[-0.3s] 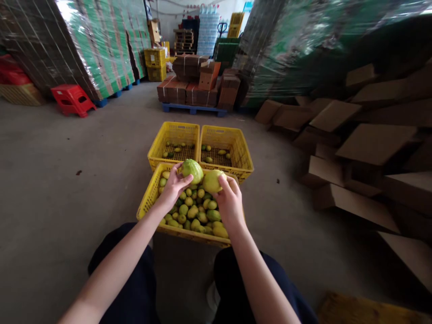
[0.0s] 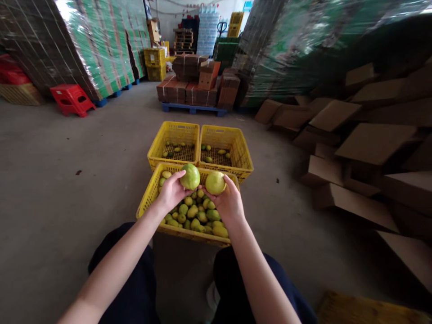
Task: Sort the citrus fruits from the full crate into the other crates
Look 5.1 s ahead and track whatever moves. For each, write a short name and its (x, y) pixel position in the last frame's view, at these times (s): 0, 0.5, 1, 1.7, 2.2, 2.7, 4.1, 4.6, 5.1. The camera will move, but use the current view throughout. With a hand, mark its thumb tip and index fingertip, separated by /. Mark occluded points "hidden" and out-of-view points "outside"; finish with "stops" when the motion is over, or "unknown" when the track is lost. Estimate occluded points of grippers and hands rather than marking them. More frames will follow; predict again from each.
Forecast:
green bumpy lemon: (190, 176) (179, 182) (181, 187) (182, 199) (205, 187) (198, 190) (199, 190) (203, 183) (208, 188)
smooth yellow lemon: (215, 182) (210, 190) (210, 189) (189, 181) (177, 182) (177, 188) (180, 192) (180, 186) (187, 177)
left hand: (187, 170)/(191, 169) (175, 169)/(184, 172) (179, 172)/(184, 173) (179, 170)/(194, 180) (168, 167)/(187, 176) (169, 176)/(189, 184) (185, 186)/(193, 189) (179, 171)/(184, 175) (182, 169)/(192, 174)
right hand: (222, 173)/(218, 176) (213, 171)/(208, 180) (217, 173)/(209, 177) (173, 211)/(178, 188) (195, 193)/(206, 173) (191, 197)/(200, 180) (192, 198)/(201, 181) (195, 186)/(207, 175) (212, 177)/(207, 181)

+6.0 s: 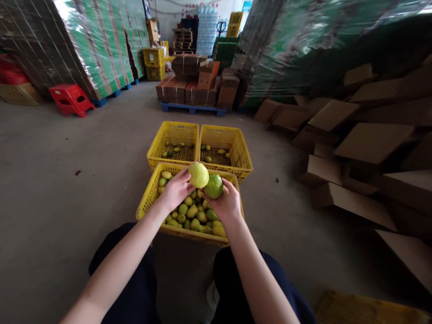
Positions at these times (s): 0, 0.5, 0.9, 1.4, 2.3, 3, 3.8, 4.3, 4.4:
green bumpy lemon: (213, 186) (211, 190) (210, 189) (210, 189) (208, 182) (207, 183) (253, 199) (223, 209) (202, 229)
smooth yellow lemon: (198, 175) (184, 180) (181, 180) (184, 181) (187, 180) (179, 178) (176, 203) hidden hidden
left hand: (192, 173)/(195, 166) (180, 169)/(189, 170) (175, 168)/(184, 170) (174, 168)/(187, 168) (180, 170)/(184, 164) (174, 169)/(177, 162) (176, 191)/(176, 192) (177, 200)/(178, 199) (174, 227)/(173, 222)
right hand: (220, 177)/(213, 178) (221, 173)/(209, 180) (211, 175)/(209, 180) (215, 178)/(211, 179) (221, 170)/(211, 166) (222, 174)/(215, 171) (262, 194)/(258, 188) (224, 198)/(223, 199) (197, 214)/(199, 215)

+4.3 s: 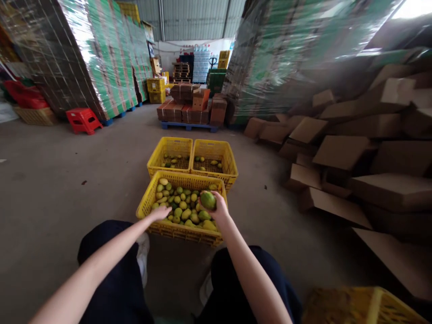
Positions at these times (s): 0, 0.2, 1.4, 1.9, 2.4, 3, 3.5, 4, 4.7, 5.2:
green bumpy lemon: (208, 201) (192, 218) hidden hidden hidden hidden hidden hidden hidden hidden
large yellow-green lemon: hidden hidden hidden hidden hidden hidden (189, 205) (212, 190) (193, 175) (198, 175)
small pale green-yellow lemon: hidden hidden hidden hidden hidden hidden hidden hidden (180, 171) (188, 168)
green plastic stool: hidden outside hidden (178, 299) (175, 298) (175, 298) (175, 298) (175, 298) hidden hidden
left hand: (172, 198)/(173, 198) (170, 222)/(169, 219) unknown
right hand: (209, 192)/(208, 193) (188, 206)/(189, 207) (211, 203)/(210, 205) (201, 198)/(198, 200) (199, 208)/(199, 207) (185, 214)/(188, 208) (186, 208)/(188, 202) (210, 185)/(210, 185) (188, 176)/(192, 171) (191, 177)/(199, 170)

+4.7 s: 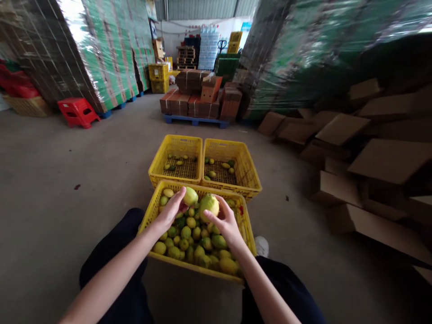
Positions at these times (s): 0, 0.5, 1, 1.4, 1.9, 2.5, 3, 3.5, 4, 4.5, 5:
large yellow-green lemon: (209, 207) (218, 209) (222, 206) (223, 209) (222, 208) (215, 216) (216, 218) (213, 214) (221, 206) (222, 203) (217, 208)
small pale green-yellow lemon: (190, 196) (203, 195) (201, 203) (201, 207) (201, 207) (199, 207) (198, 208) (198, 204) (204, 203) (204, 201) (200, 202)
left hand: (187, 185)/(190, 195) (206, 202)/(202, 192) (203, 213)/(202, 193) (203, 215)/(203, 198) (206, 219)/(203, 198) (199, 198)/(202, 206) (198, 197)/(202, 209) (198, 196)/(200, 204) (203, 213)/(206, 196) (203, 211)/(201, 192) (205, 207)/(204, 199)
right hand: (203, 210)/(208, 198) (209, 214)/(218, 198) (215, 212)/(224, 195) (219, 215)/(223, 199) (219, 215)/(223, 198) (218, 201)/(210, 216) (218, 201)/(210, 222) (216, 204)/(211, 209) (213, 211)/(228, 202) (217, 213)/(229, 199) (222, 205)/(216, 202)

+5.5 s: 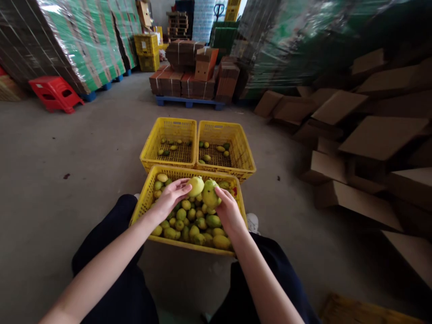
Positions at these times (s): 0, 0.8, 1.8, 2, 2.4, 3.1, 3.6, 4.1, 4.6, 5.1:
large yellow-green lemon: (211, 193) (208, 193) (220, 191) (219, 191) (215, 190) (213, 191) (212, 192) (206, 195) (197, 212) (198, 203)
small pale green-yellow lemon: (195, 186) (192, 185) (196, 188) (196, 188) (195, 186) (196, 187) (194, 187) (190, 187) (196, 196) (207, 196)
left hand: (193, 184)/(194, 181) (195, 186)/(197, 184) (198, 199)/(195, 179) (201, 200)/(196, 179) (199, 198)/(195, 179) (199, 195)/(197, 182) (196, 189)/(197, 185) (188, 176)/(193, 189) (204, 199)/(201, 187) (187, 187)/(191, 194)
right hand: (215, 185)/(212, 189) (212, 189)/(206, 188) (209, 199)/(232, 191) (209, 199)/(231, 189) (215, 191)/(217, 178) (215, 191)/(214, 180) (215, 194)/(213, 181) (210, 185)/(200, 193) (200, 189)/(189, 195) (209, 187)/(198, 189)

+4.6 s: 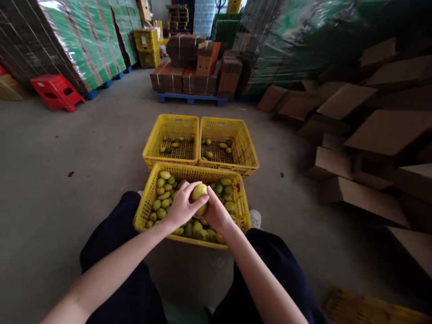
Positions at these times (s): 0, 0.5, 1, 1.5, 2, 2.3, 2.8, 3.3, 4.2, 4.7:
large yellow-green lemon: (200, 208) (201, 199) (186, 193) (189, 196) (194, 201) (193, 201) (189, 194) (186, 183) (188, 183) (183, 180)
small pale green-yellow lemon: (199, 193) (211, 193) (213, 194) (211, 201) (209, 203) (209, 203) (209, 197) (207, 189) (208, 190) (215, 195)
left hand: (207, 195)/(204, 183) (190, 183)/(194, 191) (181, 180)/(190, 183) (184, 181)/(199, 193) (188, 187)/(203, 195) (187, 187)/(203, 194) (189, 177)/(196, 183) (182, 172)/(189, 174) (184, 170)/(192, 184) (176, 164)/(190, 173)
right hand: (204, 185)/(192, 191) (213, 184)/(202, 185) (210, 188)/(205, 187) (220, 190)/(206, 195) (216, 194)/(205, 198) (214, 196)/(204, 197) (212, 187)/(208, 188) (207, 187)/(210, 185) (212, 180)/(203, 188) (218, 178)/(211, 184)

